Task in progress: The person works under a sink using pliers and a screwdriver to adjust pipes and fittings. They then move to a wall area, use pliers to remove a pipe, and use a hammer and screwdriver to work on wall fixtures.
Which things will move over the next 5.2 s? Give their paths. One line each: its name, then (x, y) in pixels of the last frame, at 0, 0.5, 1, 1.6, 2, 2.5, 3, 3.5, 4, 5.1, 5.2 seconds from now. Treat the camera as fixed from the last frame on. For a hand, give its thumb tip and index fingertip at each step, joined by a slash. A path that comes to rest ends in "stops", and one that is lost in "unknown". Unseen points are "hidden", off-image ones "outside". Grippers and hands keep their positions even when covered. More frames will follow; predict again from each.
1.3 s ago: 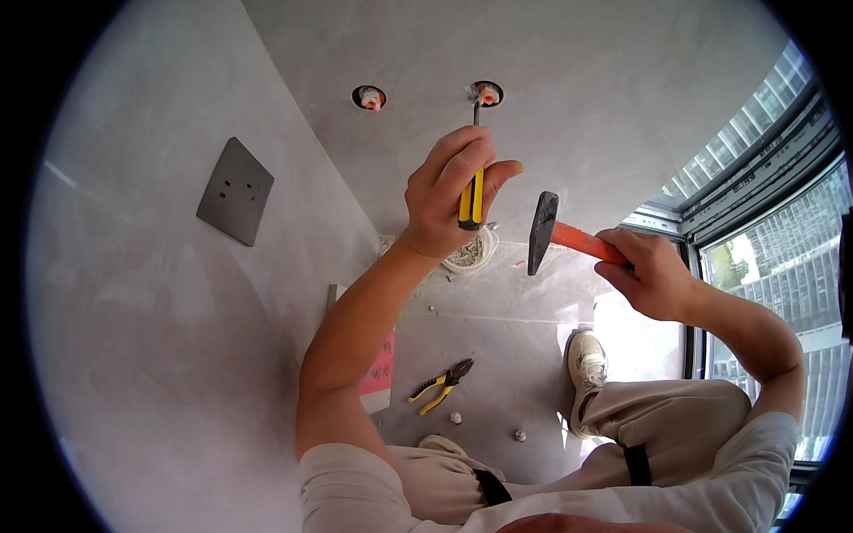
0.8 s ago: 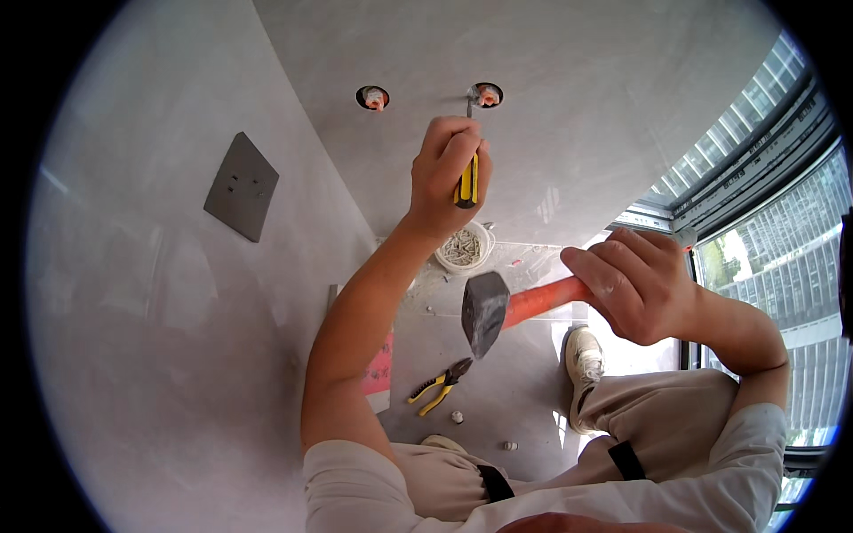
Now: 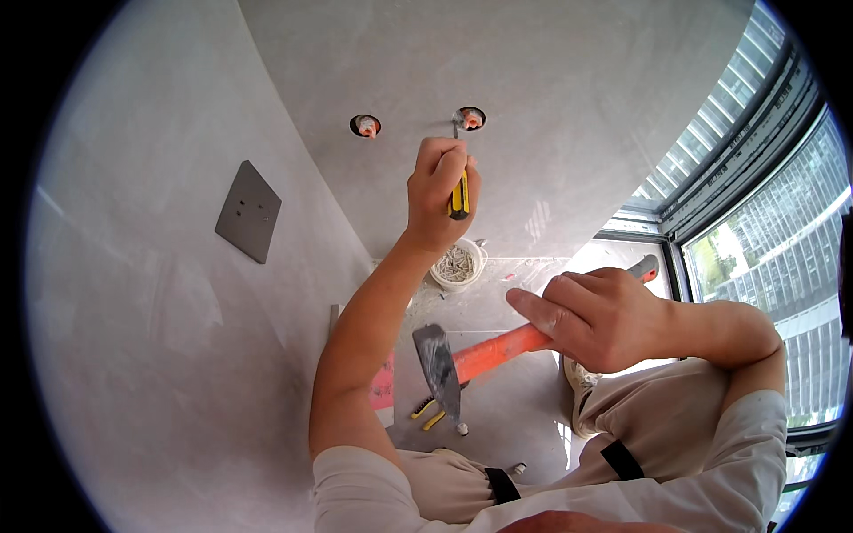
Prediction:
yellow and black screwdriver: (460, 181) (457, 180) (453, 176) (451, 176) (382, 143) (409, 142) (430, 101) (452, 86) (469, 143) (466, 186) (466, 182)
hammer with orange handle: (504, 348) (512, 362) (494, 308) (493, 310) (517, 268) (516, 294) (494, 137) (566, 63) (525, 65) (556, 270) (548, 266)
left hand: (472, 161)/(471, 153) (471, 162)/(468, 154) (468, 160)/(464, 157) (465, 158)/(461, 154) (402, 138)/(394, 128) (439, 139)/(436, 132) (455, 114)/(452, 109) (467, 101)/(465, 102) (493, 153)/(481, 154) (489, 167)/(485, 158) (491, 163)/(486, 154)
right hand: (551, 330)/(534, 293) (552, 306)/(538, 270) (538, 304)/(523, 262) (540, 294)/(524, 255) (550, 282)/(544, 240) (547, 302)/(542, 256) (567, 199)/(553, 163) (582, 112)/(559, 88) (587, 121)/(571, 110) (576, 285)/(577, 248) (573, 285)/(574, 246)

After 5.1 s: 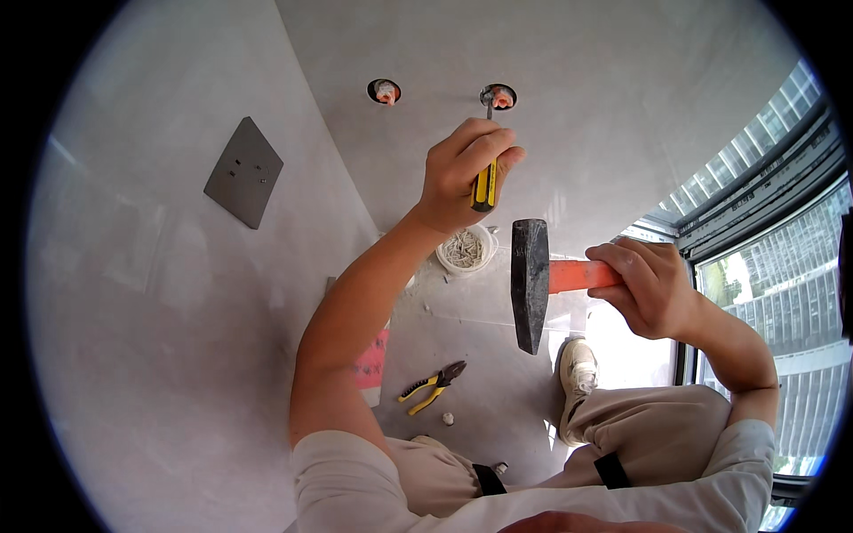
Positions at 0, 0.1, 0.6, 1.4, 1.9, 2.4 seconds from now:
hammer with orange handle: (573, 274) (565, 269) (569, 326) (526, 340) (524, 313) (576, 291)
left hand: (515, 151)/(512, 141) (517, 147)/(513, 137) (521, 142)/(519, 134) (516, 138)/(514, 127) (521, 133)/(515, 125) (510, 159)/(507, 148)
right hand: (592, 294)/(599, 254) (588, 294)/(597, 252) (597, 269)/(603, 225) (561, 306)/(559, 252) (559, 303)/(562, 254) (587, 310)/(591, 273)

